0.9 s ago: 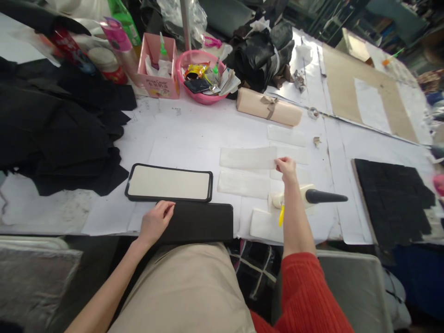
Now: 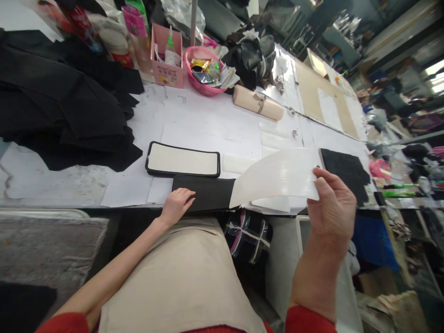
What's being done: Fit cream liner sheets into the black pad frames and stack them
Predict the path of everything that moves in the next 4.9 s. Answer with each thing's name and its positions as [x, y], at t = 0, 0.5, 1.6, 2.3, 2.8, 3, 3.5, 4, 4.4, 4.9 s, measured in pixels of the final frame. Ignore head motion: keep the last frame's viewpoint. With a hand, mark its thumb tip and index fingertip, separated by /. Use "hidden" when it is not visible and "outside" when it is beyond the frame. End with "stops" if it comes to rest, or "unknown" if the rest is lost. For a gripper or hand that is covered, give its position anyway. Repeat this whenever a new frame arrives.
cream liner sheet: [276, 176] [258, 188] [209, 187] [205, 194] stops
left hand: [194, 199]/[195, 195] [208, 205]/[207, 199] [177, 191]/[173, 195] [176, 197]/[172, 199] stops
right hand: [316, 177]/[316, 170] [294, 190]/[297, 181] [244, 181]/[245, 186] [238, 190]/[238, 192] stops

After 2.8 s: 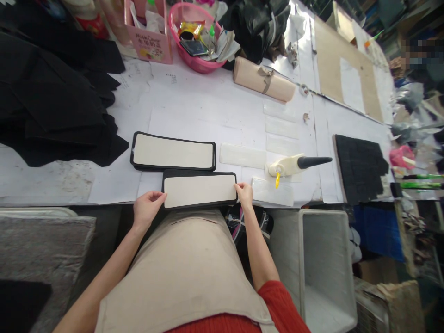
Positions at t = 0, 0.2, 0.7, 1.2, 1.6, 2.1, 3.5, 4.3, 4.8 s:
left hand: [166, 195]/[163, 197] [166, 195]/[163, 197] [165, 193]/[163, 196] [166, 192]/[164, 196] [167, 192]/[163, 196] [167, 193]/[163, 196] [170, 185]/[166, 181] [181, 190]/[167, 175] [198, 197]/[199, 180]
right hand: [235, 185]/[235, 187] [236, 185]/[235, 187] [235, 185]/[235, 187] [235, 185]/[235, 187] [236, 186]/[234, 187] [235, 186]/[234, 187] [234, 181]/[237, 179] [232, 183]/[240, 179] [207, 188]/[210, 176]

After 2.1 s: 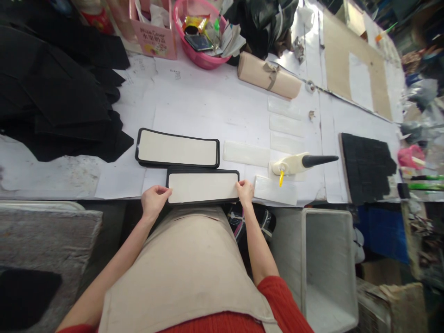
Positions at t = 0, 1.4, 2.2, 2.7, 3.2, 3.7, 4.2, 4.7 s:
left hand: [171, 189]/[167, 193] [174, 182]/[170, 177] [185, 186]/[172, 171] [201, 194]/[203, 177] [200, 195]/[201, 176] [200, 194]/[201, 176] [169, 193]/[166, 190] [173, 194]/[167, 195]
right hand: [239, 184]/[237, 185] [237, 179]/[241, 177] [236, 181]/[243, 176] [211, 186]/[214, 173] [220, 184]/[228, 172] [221, 183]/[228, 171] [197, 192]/[196, 177] [199, 191]/[201, 179]

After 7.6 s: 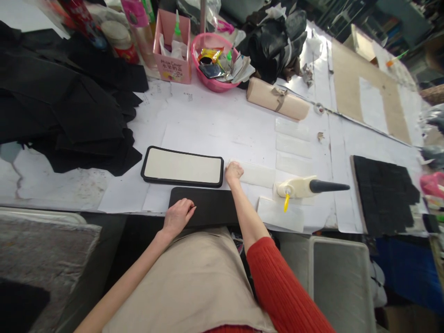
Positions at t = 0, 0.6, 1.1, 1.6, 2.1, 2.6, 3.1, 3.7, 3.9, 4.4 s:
cream liner sheet: [251, 175] [258, 171] [279, 193] [273, 213] [246, 230] [223, 252] [209, 219] [205, 215] [205, 212] [205, 211]
left hand: [194, 207]/[192, 210] [193, 210]/[192, 210] [190, 212]/[193, 215] [158, 214]/[156, 220] [135, 236]/[132, 233] [169, 215]/[177, 210] [170, 216]/[168, 217] [174, 217]/[172, 217] [173, 214]/[170, 215] [174, 212]/[169, 214]
right hand: [230, 167]/[231, 167] [259, 168]/[258, 169] [302, 205]/[304, 207] [303, 243]/[304, 241] [275, 271]/[280, 274] [258, 306]/[265, 296] [250, 222]/[253, 225] [242, 211]/[242, 215] [244, 210]/[242, 211] [244, 207]/[242, 207]

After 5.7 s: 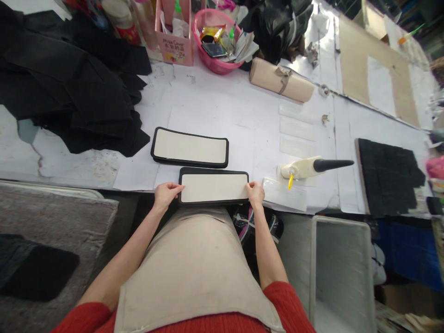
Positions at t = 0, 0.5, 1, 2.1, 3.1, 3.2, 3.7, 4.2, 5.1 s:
left hand: [185, 186]/[181, 189] [185, 185]/[181, 188] [185, 185]/[180, 188] [184, 184]/[180, 188] [185, 184]/[180, 188] [185, 184]/[180, 188] [178, 182]/[174, 187] [208, 194]/[210, 177] [200, 193]/[202, 174]
right hand: [249, 185]/[247, 186] [249, 185]/[247, 186] [248, 185]/[247, 187] [248, 185]/[247, 187] [248, 186]/[246, 187] [248, 186]/[247, 187] [256, 182]/[255, 183] [216, 185]/[218, 172] [234, 183]/[243, 171]

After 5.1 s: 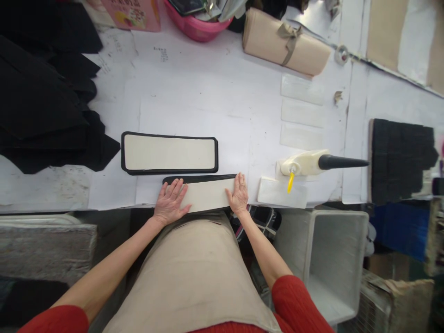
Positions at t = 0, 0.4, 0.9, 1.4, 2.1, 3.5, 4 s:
cream liner sheet: [204, 195] [203, 195] [203, 195] [202, 195] [201, 198] [168, 153] [170, 152]
black pad frame: [204, 193] [203, 195] [203, 194] [202, 196] [201, 198] [168, 154] [170, 153]
left hand: [189, 203]/[187, 185] [190, 203]/[189, 184] [204, 207]/[206, 188] [199, 207]/[202, 188] [165, 218]/[166, 206] [124, 167]/[117, 164] [195, 197]/[199, 194]
right hand: [226, 189]/[236, 174] [226, 187]/[236, 174] [204, 193]/[208, 178] [203, 196]/[205, 180] [230, 198]/[239, 185] [217, 164]/[220, 154] [266, 151]/[264, 152]

